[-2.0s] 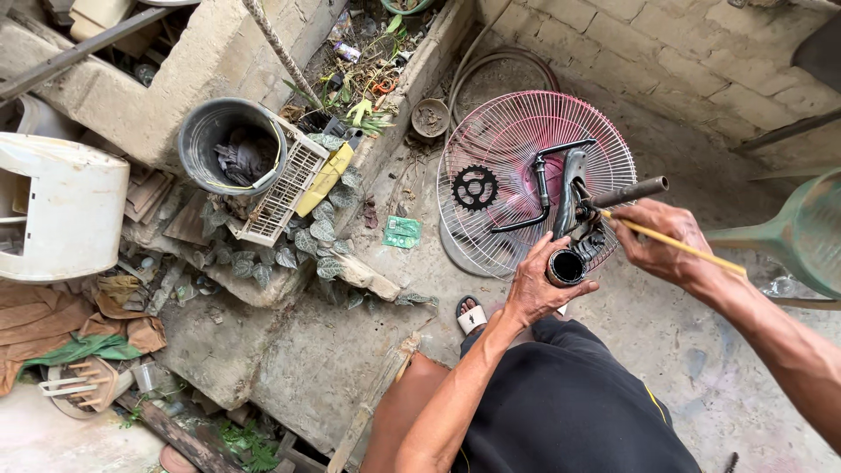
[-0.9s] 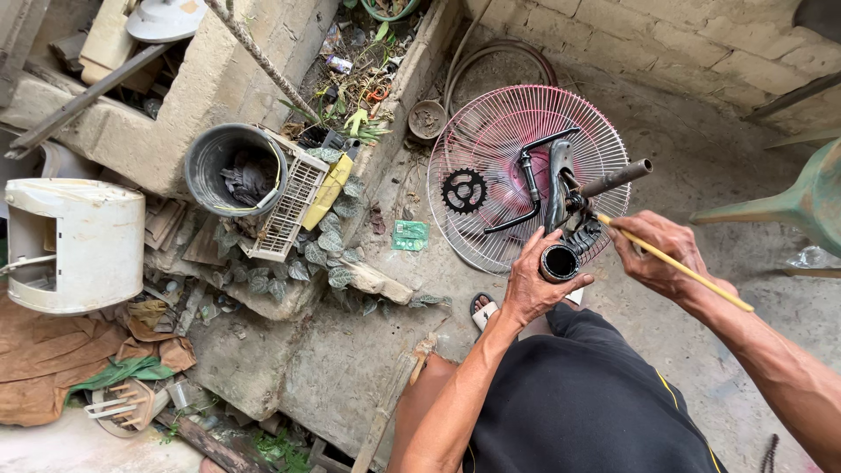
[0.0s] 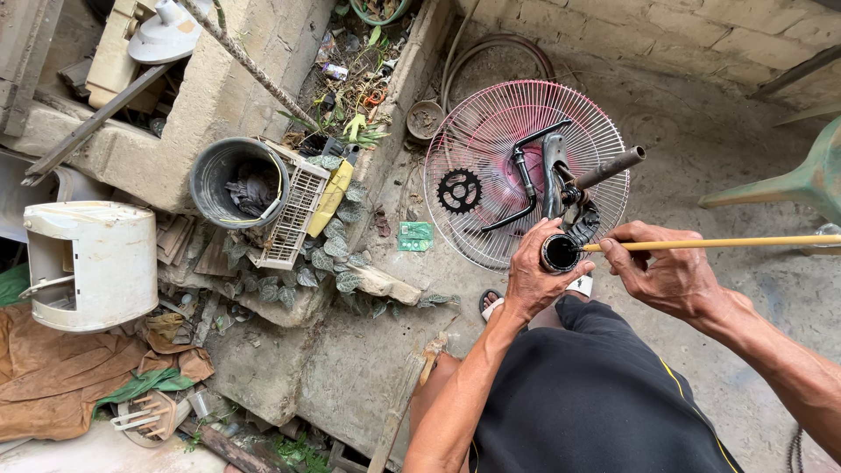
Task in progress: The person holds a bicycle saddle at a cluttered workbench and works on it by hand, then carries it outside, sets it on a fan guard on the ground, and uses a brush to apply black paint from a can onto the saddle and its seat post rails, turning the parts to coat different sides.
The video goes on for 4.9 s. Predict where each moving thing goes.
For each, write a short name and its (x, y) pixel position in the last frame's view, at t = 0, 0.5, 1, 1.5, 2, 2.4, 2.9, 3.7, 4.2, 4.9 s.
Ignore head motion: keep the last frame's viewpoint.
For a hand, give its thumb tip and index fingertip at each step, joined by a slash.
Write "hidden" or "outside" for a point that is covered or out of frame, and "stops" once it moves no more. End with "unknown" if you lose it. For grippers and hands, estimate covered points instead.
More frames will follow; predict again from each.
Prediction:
small can of black paint: (560, 252) (561, 252) (527, 243) (526, 248) (528, 244) (531, 243) (535, 243) (535, 241) (543, 238) (542, 238)
long yellow-handled paintbrush: (710, 243) (711, 255) (718, 246) (654, 259) (646, 255) (647, 248) (657, 237) (646, 243) (636, 243) (635, 252)
left hand: (592, 271)/(565, 235) (593, 271)/(566, 235) (563, 248)/(530, 215) (561, 253)/(525, 221) (564, 251)/(530, 216) (568, 251)/(532, 216) (571, 250)/(536, 214) (572, 250)/(536, 211) (580, 249)/(541, 210) (580, 249)/(541, 210)
right hand: (605, 244)/(608, 238) (609, 250)/(608, 242) (653, 231)/(643, 223) (600, 233)/(599, 218) (593, 234)/(591, 219) (596, 223)/(597, 209) (601, 213)/(599, 202) (594, 220)/(594, 209) (596, 219)/(594, 210) (590, 232)/(588, 221)

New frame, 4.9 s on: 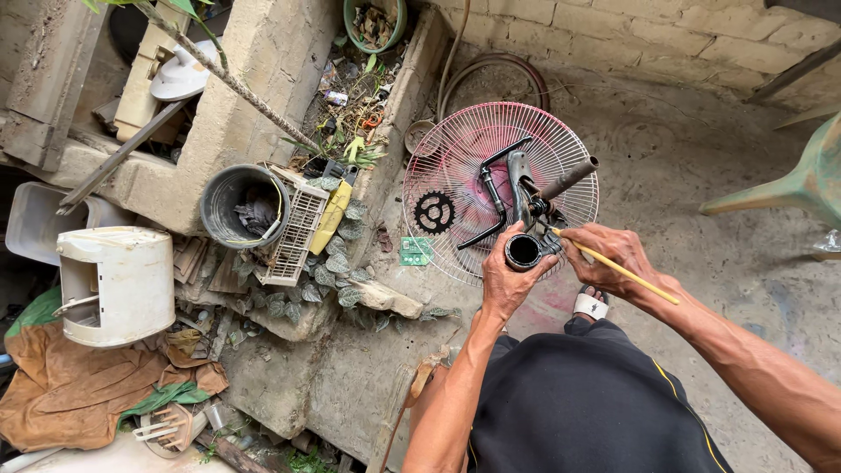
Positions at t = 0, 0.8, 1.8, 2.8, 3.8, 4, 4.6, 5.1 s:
small can of black paint: (522, 251) (516, 257) (518, 263) (522, 263) (507, 264) stops
long yellow-handled paintbrush: (610, 263) (619, 266) (597, 269) (626, 240) (602, 259) (596, 248) (596, 260) (609, 262)
left hand: (557, 261)/(521, 223) (552, 265)/(518, 228) (551, 273)/(524, 245) (555, 273)/(529, 243) (539, 274)/(513, 245) stops
right hand: (566, 244)/(563, 233) (569, 245)/(567, 233) (554, 254)/(550, 244) (568, 235)/(567, 233) (551, 253)/(546, 242) (547, 247)/(541, 237) (549, 252)/(541, 240) (560, 244)/(555, 232)

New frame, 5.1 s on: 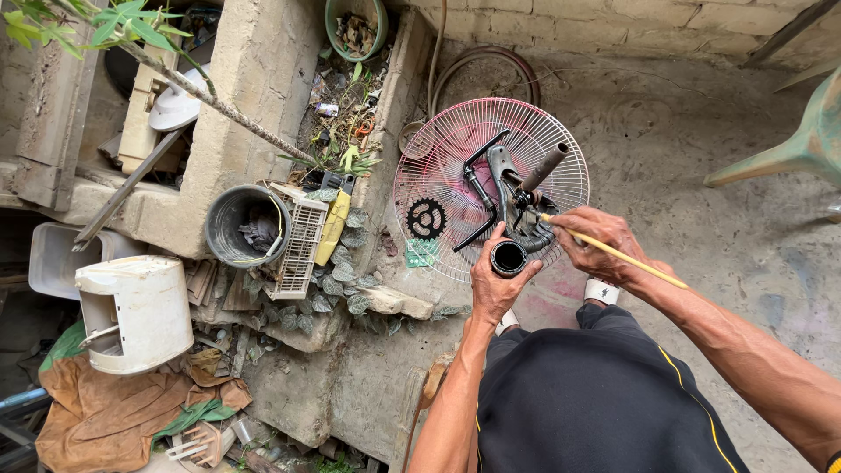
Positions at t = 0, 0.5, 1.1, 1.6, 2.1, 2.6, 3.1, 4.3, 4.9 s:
small can of black paint: (509, 258) (518, 255) (541, 242) (544, 240) (548, 236) (551, 234) (548, 236) (508, 260) (499, 261)
long yellow-handled paintbrush: (607, 248) (585, 197) (571, 156) (561, 164) (572, 165) (564, 150) (561, 148) (631, 162) (600, 173)
left hand: (541, 264)/(511, 234) (551, 263)/(510, 222) (573, 253)/(530, 210) (576, 251)/(531, 208) (579, 248)/(537, 206) (582, 247)/(539, 203) (581, 246)/(537, 203) (540, 259)/(500, 232) (529, 256)/(490, 239)
right hand: (556, 235)/(550, 223) (541, 189)/(542, 179) (543, 170)/(540, 162) (543, 174)/(534, 166) (553, 180)/(546, 176) (554, 167)/(543, 165) (549, 167)/(541, 164) (576, 167)/(568, 162) (545, 176)/(538, 171)

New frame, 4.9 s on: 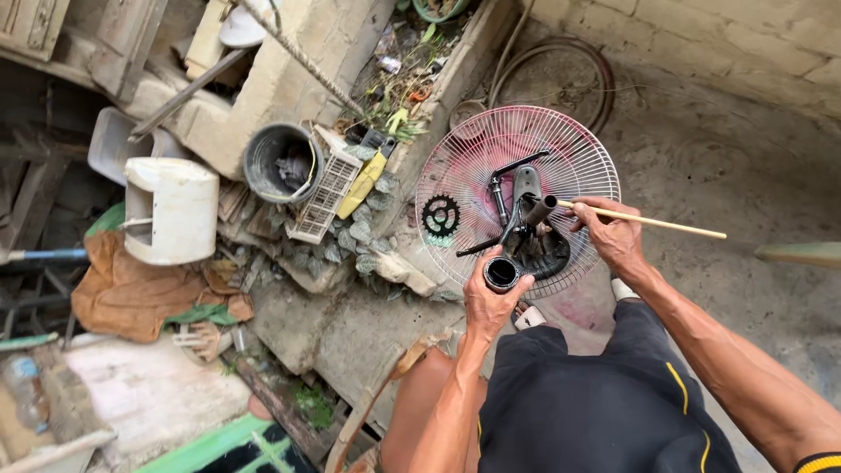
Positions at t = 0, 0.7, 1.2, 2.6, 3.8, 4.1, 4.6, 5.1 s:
small can of black paint: (501, 273) (489, 282) (476, 289) (493, 284) (532, 266) (540, 262) (541, 262) (527, 268)
long yellow-handled paintbrush: (633, 218) (601, 227) (588, 233) (617, 206) (698, 261) (665, 256) (670, 258) (721, 240)
left hand: (531, 279)/(500, 248) (520, 280)/(487, 258) (506, 285)/(474, 265) (521, 276)/(487, 260) (566, 271)/(520, 240) (574, 271)/(529, 238) (574, 269)/(529, 237) (561, 269)/(516, 241)
right hand: (576, 204)/(571, 196) (550, 215)/(545, 209) (536, 216)/(530, 210) (557, 205)/(547, 203) (592, 264)/(589, 254) (582, 264)/(579, 252) (584, 263)/(581, 251) (630, 244)/(623, 237)

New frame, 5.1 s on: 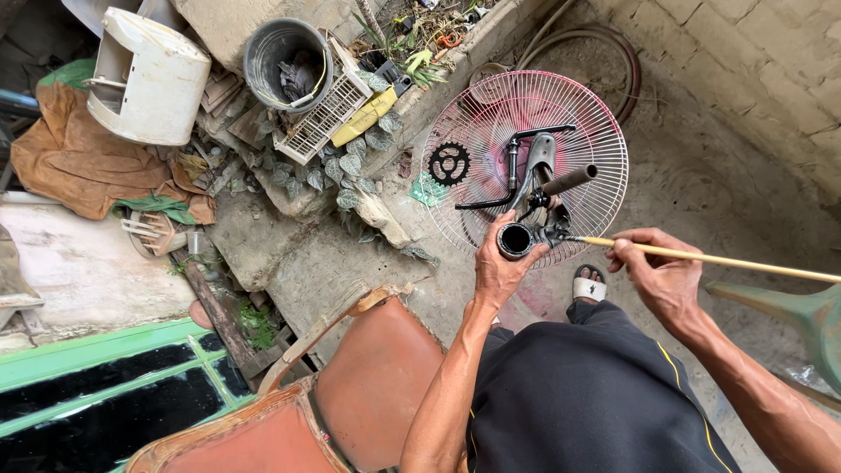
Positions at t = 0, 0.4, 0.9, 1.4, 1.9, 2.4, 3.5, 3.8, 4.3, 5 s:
long yellow-handled paintbrush: (703, 258) (654, 265) (631, 267) (605, 265) (615, 282) (657, 278) (578, 400) (695, 212) (620, 239) (614, 235)
right hand: (620, 241)/(614, 234) (592, 236)/(591, 221) (581, 240)/(577, 226) (568, 240)/(564, 227) (576, 255)/(570, 240) (585, 245)/(589, 236) (543, 372)/(577, 364) (586, 215)/(588, 211) (549, 237)/(554, 231) (549, 236)/(554, 229)

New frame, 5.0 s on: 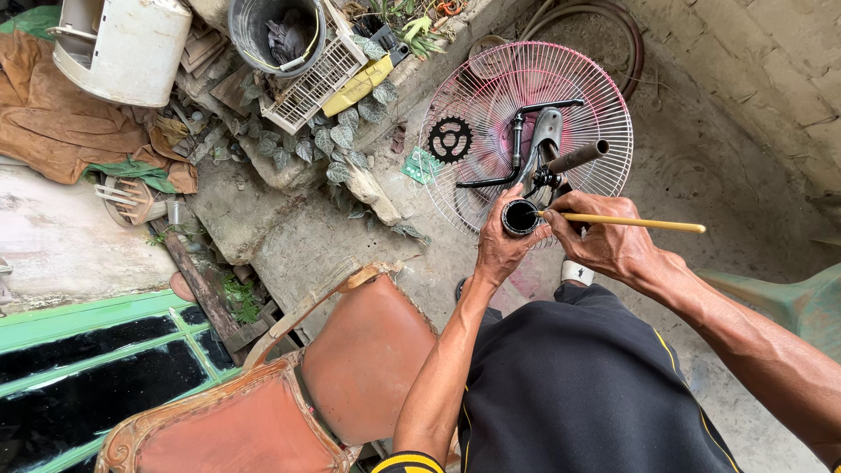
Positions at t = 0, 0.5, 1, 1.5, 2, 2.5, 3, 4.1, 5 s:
small can of black paint: (520, 217) (509, 222) (497, 224) (493, 223) (494, 222) (495, 221) (496, 222) (497, 221) (502, 219)
long yellow-handled paintbrush: (615, 219) (696, 207) (646, 242) (638, 231) (633, 234) (631, 245) (623, 240) (621, 252) (611, 236)
left hand: (553, 232)/(524, 195) (544, 233)/(513, 197) (530, 234)/(502, 199) (526, 234)/(498, 198) (528, 233)/(501, 197) (528, 232)/(501, 198) (529, 232)/(502, 194) (527, 233)/(502, 194) (536, 231)/(507, 191)
right hand: (548, 218)/(554, 211) (615, 198)/(607, 203) (595, 209)/(592, 198) (584, 204)/(581, 194) (578, 203)/(575, 193) (575, 218)/(575, 208) (572, 216)/(570, 208) (572, 226)/(569, 218) (569, 219)/(569, 210)

